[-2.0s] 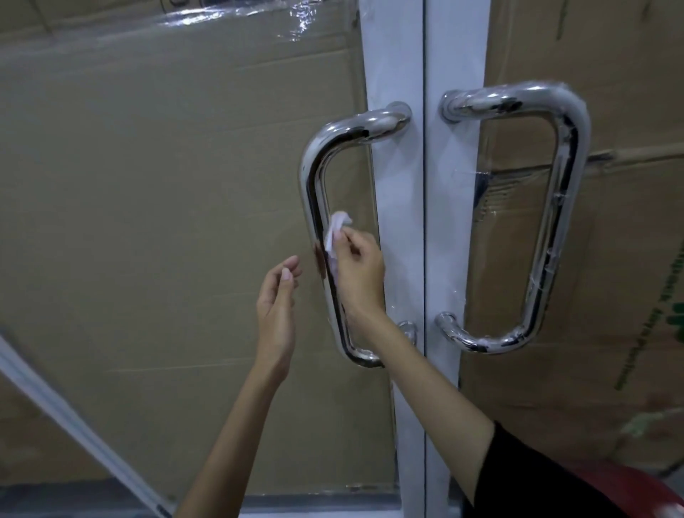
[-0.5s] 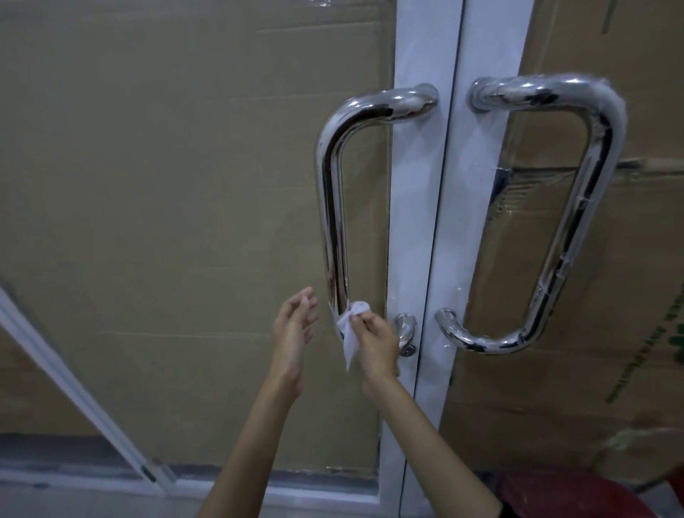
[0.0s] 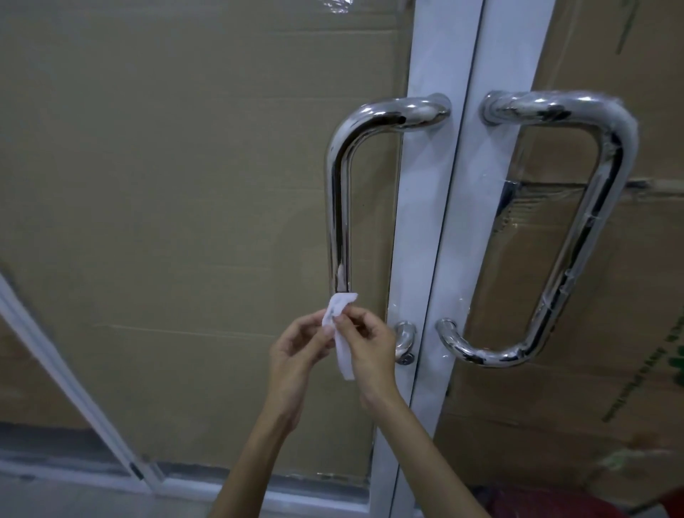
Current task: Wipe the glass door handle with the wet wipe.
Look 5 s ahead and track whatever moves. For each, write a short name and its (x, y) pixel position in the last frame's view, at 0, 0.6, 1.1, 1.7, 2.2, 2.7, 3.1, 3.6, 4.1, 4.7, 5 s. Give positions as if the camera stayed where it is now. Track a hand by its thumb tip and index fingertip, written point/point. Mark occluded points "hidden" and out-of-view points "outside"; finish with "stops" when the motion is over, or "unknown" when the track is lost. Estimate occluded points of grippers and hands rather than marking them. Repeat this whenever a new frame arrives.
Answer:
white wet wipe: (340, 320) (325, 281) (356, 318) (332, 267) (322, 315) (334, 332) (359, 346) (353, 331) (351, 326) (348, 304) (345, 299)
left hand: (332, 328)/(334, 314) (331, 302)/(337, 296) (330, 283)/(356, 283) (340, 281)/(335, 280) (318, 307)/(333, 305) (334, 332)/(337, 335) (335, 339)/(340, 343) (336, 313)/(345, 326) (300, 317)/(313, 318) (311, 310)/(324, 307) (312, 311)/(323, 309)
right hand: (334, 316)/(332, 309) (378, 306)/(372, 299) (373, 308)/(367, 299) (374, 302)/(367, 293) (319, 323)/(320, 307) (343, 341)/(346, 341) (384, 318)/(377, 331) (357, 324)/(352, 322) (349, 338)/(346, 334) (351, 306)/(338, 325) (355, 294)/(342, 320)

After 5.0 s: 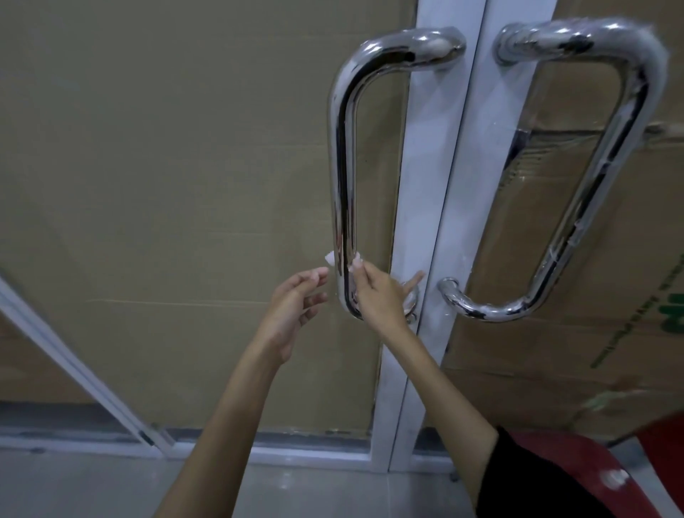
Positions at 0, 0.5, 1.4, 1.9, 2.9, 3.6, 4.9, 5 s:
white wet wipe: (351, 261) (363, 304) (343, 304) (333, 277) (351, 280) (346, 312) (356, 294) (365, 310)
left hand: (318, 274)/(329, 271) (324, 283)/(334, 276) (336, 296)/(354, 294) (330, 255)/(331, 259) (352, 271)/(347, 276) (344, 296)/(370, 294) (319, 301)/(285, 282) (315, 301)/(288, 285)
right hand: (361, 255)/(348, 282) (382, 333)/(372, 306) (358, 286)/(347, 274) (414, 281)/(399, 281) (415, 291)/(400, 296) (411, 299)/(395, 303) (354, 307)/(354, 295) (374, 325)/(371, 305)

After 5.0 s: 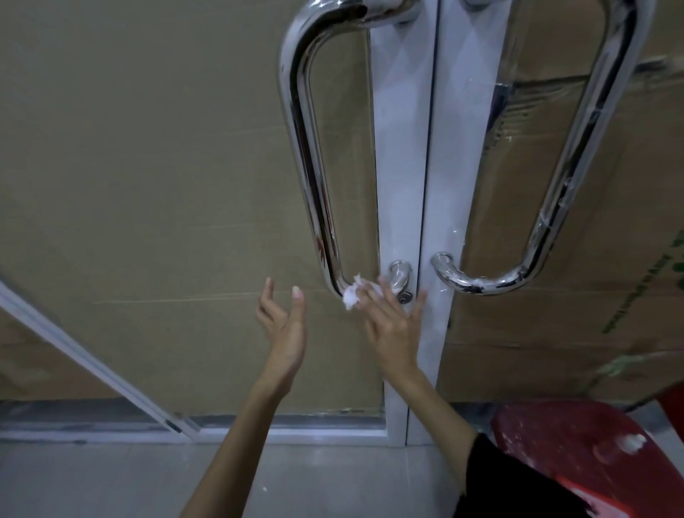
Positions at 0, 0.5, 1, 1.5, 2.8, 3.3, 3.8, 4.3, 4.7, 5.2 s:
white wet wipe: (355, 293) (370, 282) (346, 286) (376, 280) (415, 277) (381, 276) (404, 268) (389, 300) (397, 310) (384, 278)
left hand: (296, 288)/(271, 274) (323, 289)/(307, 284) (316, 294)/(322, 293) (340, 300)/(335, 303) (376, 293)/(386, 281) (372, 293)/(382, 284) (370, 294)/(378, 285) (368, 295)/(379, 284) (372, 298)/(381, 287) (322, 306)/(328, 298)
right hand: (365, 307)/(360, 287) (382, 292)/(378, 280) (357, 296)/(354, 287) (383, 286)/(387, 265) (404, 290)/(393, 300) (389, 279)/(389, 280) (396, 274)/(404, 270) (393, 288)/(379, 283) (405, 300)/(388, 299) (362, 291)/(368, 305)

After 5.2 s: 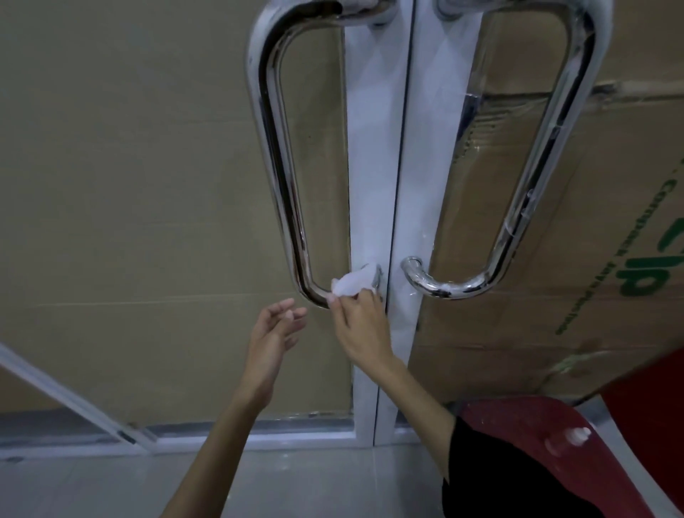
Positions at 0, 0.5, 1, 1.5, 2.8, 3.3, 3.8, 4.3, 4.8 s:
white wet wipe: (355, 282) (334, 297) (372, 299) (421, 308) (441, 276) (454, 278) (405, 279) (433, 275) (434, 266)
left hand: (291, 311)/(297, 302) (299, 314)/(310, 304) (367, 291)/(370, 298) (389, 282)/(401, 291) (442, 265)/(442, 270) (447, 281)/(452, 272) (419, 280)/(428, 275) (411, 287)/(434, 279) (439, 279)/(439, 258)
right hand: (332, 295)/(338, 309) (323, 309)/(326, 332) (377, 306)/(371, 306) (435, 288)/(422, 294) (475, 288)/(460, 292) (491, 292)/(475, 296) (476, 290)/(460, 294) (495, 293)/(481, 296) (497, 291)/(480, 295)

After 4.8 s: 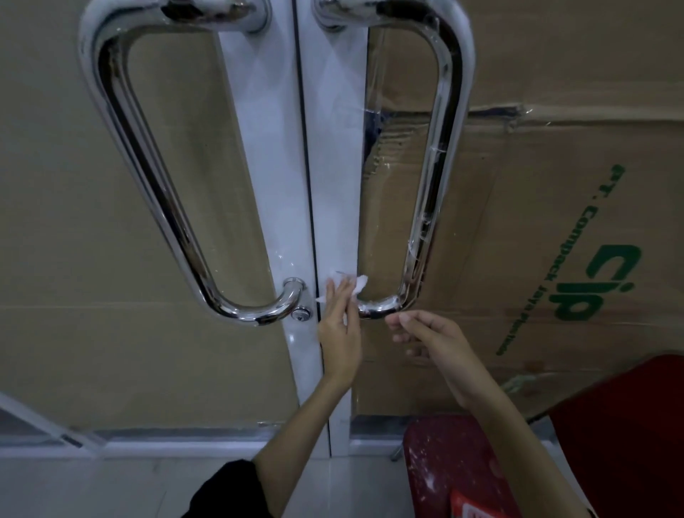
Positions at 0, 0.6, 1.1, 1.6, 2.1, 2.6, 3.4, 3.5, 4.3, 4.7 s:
white wet wipe: (351, 284) (372, 296) (365, 301) (344, 289) (395, 289) (383, 310) (378, 328) (386, 321) (432, 279) (433, 273)
left hand: (356, 298)/(356, 276) (363, 293)/(370, 296) (364, 311)/(368, 302) (340, 302)/(341, 296) (389, 295)/(395, 291) (372, 336)/(387, 310) (343, 301)/(344, 277) (337, 305)/(338, 281) (367, 269)/(377, 264) (357, 270)/(365, 267)
right hand: (401, 316)/(385, 319) (420, 323)/(405, 326) (413, 324)/(397, 327) (412, 326)/(397, 330) (425, 321)/(409, 323) (423, 324)/(409, 326) (410, 325)/(382, 303) (418, 313)/(392, 291) (424, 282)/(404, 269) (435, 276)/(416, 259)

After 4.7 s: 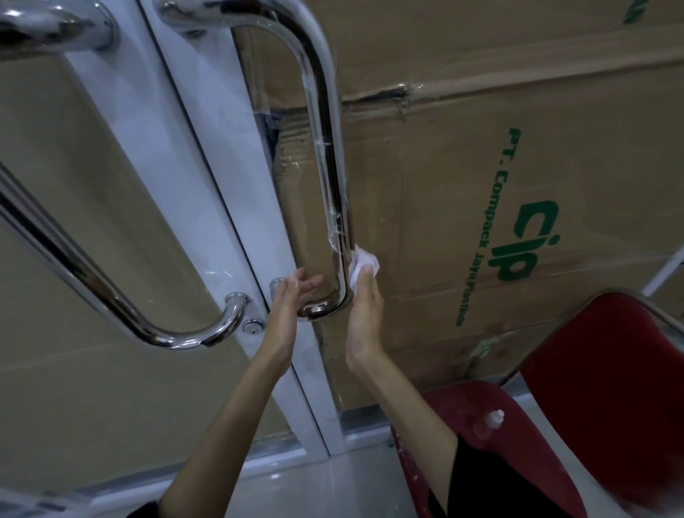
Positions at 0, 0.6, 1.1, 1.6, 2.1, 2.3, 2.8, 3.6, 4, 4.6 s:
white wet wipe: (363, 263) (363, 247) (345, 234) (325, 256) (345, 231) (334, 287) (324, 239) (357, 224) (359, 252) (342, 194)
left hand: (290, 274)/(303, 268) (297, 271)/(309, 262) (293, 273)/(311, 265) (246, 266)/(272, 257) (243, 264)/(270, 254) (234, 267)/(263, 258) (255, 246)/(285, 239) (278, 197)/(304, 189) (299, 189)/(330, 184) (323, 210)/(344, 179)
right hand: (364, 265)/(345, 252) (363, 241)/(338, 238) (321, 253)/(344, 216) (347, 255)/(335, 232) (366, 238)/(326, 209) (349, 290)/(340, 275) (353, 243)/(311, 217) (352, 205)/(325, 223) (354, 214)/(322, 240) (342, 197)/(325, 189)

